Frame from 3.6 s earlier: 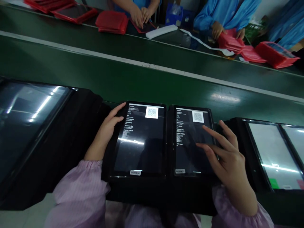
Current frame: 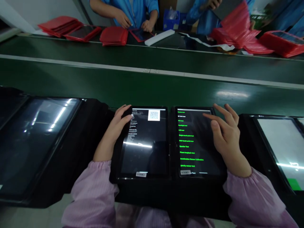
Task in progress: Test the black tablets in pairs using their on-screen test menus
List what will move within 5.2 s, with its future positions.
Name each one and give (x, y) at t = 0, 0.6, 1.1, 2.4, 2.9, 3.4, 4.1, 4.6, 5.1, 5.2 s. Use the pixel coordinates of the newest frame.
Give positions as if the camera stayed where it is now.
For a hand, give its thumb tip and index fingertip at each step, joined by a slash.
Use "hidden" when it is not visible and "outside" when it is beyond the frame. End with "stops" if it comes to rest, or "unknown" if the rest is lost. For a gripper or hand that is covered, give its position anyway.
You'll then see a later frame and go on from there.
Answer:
black tray with two tablets: (171, 144) (171, 144) hidden (174, 161) (174, 161) hidden hidden hidden hidden hidden
black tray with two tablets: (26, 142) (26, 142) (26, 142) (26, 142) (128, 166) (171, 144) (169, 147) (173, 148) (175, 146) (173, 144)
right hand: (212, 121)/(202, 116) (209, 123)/(198, 121) (202, 127)/(192, 126) (148, 189)/(140, 157) (209, 178)/(201, 154) (232, 145)/(226, 129) (214, 128)/(213, 116) (248, 161)/(239, 140) (236, 178)/(224, 164) (227, 184)/(212, 170)

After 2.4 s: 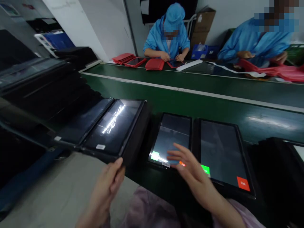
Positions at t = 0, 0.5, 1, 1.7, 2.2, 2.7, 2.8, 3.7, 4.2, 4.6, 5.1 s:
black tray with two tablets: (97, 124) (152, 157) (190, 150) (187, 154) (193, 151) (195, 148) (192, 150) (196, 148) (198, 148) (197, 147) (195, 147)
right hand: (177, 160)/(170, 144) (225, 175)/(219, 161) (254, 161)/(249, 147) (234, 142)/(234, 132) (273, 180)/(263, 159) (257, 192)/(243, 174) (245, 193)/(230, 176) (247, 159)/(235, 151) (259, 177)/(245, 168) (224, 165)/(216, 155) (215, 154)/(209, 147)

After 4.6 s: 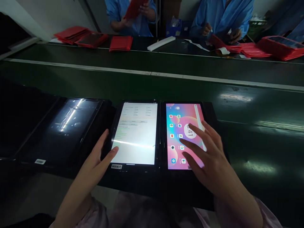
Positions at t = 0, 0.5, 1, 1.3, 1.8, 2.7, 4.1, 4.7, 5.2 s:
left hand: (115, 142)/(103, 129) (111, 141)/(103, 131) (113, 133)/(106, 127) (116, 132)/(106, 126) (116, 136)/(104, 127) (126, 144)/(109, 126) (115, 146)/(104, 136) (112, 148)/(104, 136) (115, 148)/(105, 134)
right hand: (184, 150)/(178, 141) (177, 140)/(174, 133) (192, 138)/(188, 129) (199, 141)/(191, 132) (207, 151)/(195, 148) (202, 158)/(190, 151) (187, 168)/(178, 169) (193, 158)/(185, 156) (177, 167)/(169, 166)

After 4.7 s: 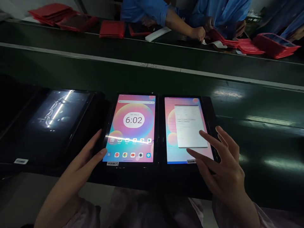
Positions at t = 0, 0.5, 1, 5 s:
right hand: (195, 152)/(186, 150) (179, 162)/(171, 161) (203, 153)/(191, 150) (205, 120)/(196, 120)

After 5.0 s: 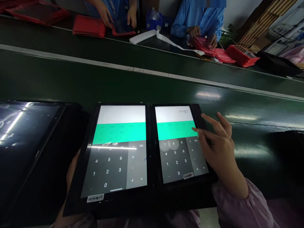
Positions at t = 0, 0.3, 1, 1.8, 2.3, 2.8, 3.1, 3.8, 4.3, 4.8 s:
black tray with two tablets: hidden hidden (155, 147) (148, 150) (150, 149) (148, 149) (149, 150) (155, 149) (156, 150) (156, 146)
right hand: (199, 131)/(190, 130) (197, 131)/(186, 130) (138, 142)/(133, 138) (132, 144)/(127, 141) (127, 141)/(126, 142) (133, 132)/(135, 136) (148, 128)/(140, 128) (193, 124)/(179, 119) (188, 133)/(174, 128) (174, 137)/(166, 139)

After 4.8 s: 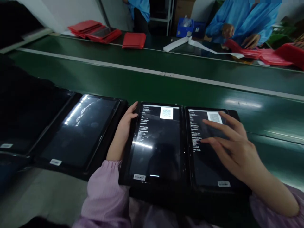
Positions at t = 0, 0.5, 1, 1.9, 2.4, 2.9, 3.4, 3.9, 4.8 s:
black tray with two tablets: (186, 146) (185, 146) (185, 148) (186, 147) (190, 148) (240, 156) (265, 155) stops
black tray with two tablets: (57, 127) (57, 127) (57, 127) (57, 127) (57, 127) (57, 127) (57, 127) (57, 127) (49, 125)
left hand: (136, 113)/(140, 103) (143, 114)/(139, 101) (141, 109)/(142, 99) (138, 115)/(140, 103) (136, 124)/(137, 122) (173, 139)/(181, 141) (193, 148)/(193, 142) (119, 162)/(120, 153) (114, 150)/(117, 149)
right hand: (208, 140)/(197, 141) (215, 128)/(205, 123) (215, 126)/(206, 119) (220, 131)/(206, 130) outside/(283, 160) outside (207, 165)/(200, 157) (117, 177)/(118, 169) (86, 152)/(94, 159)

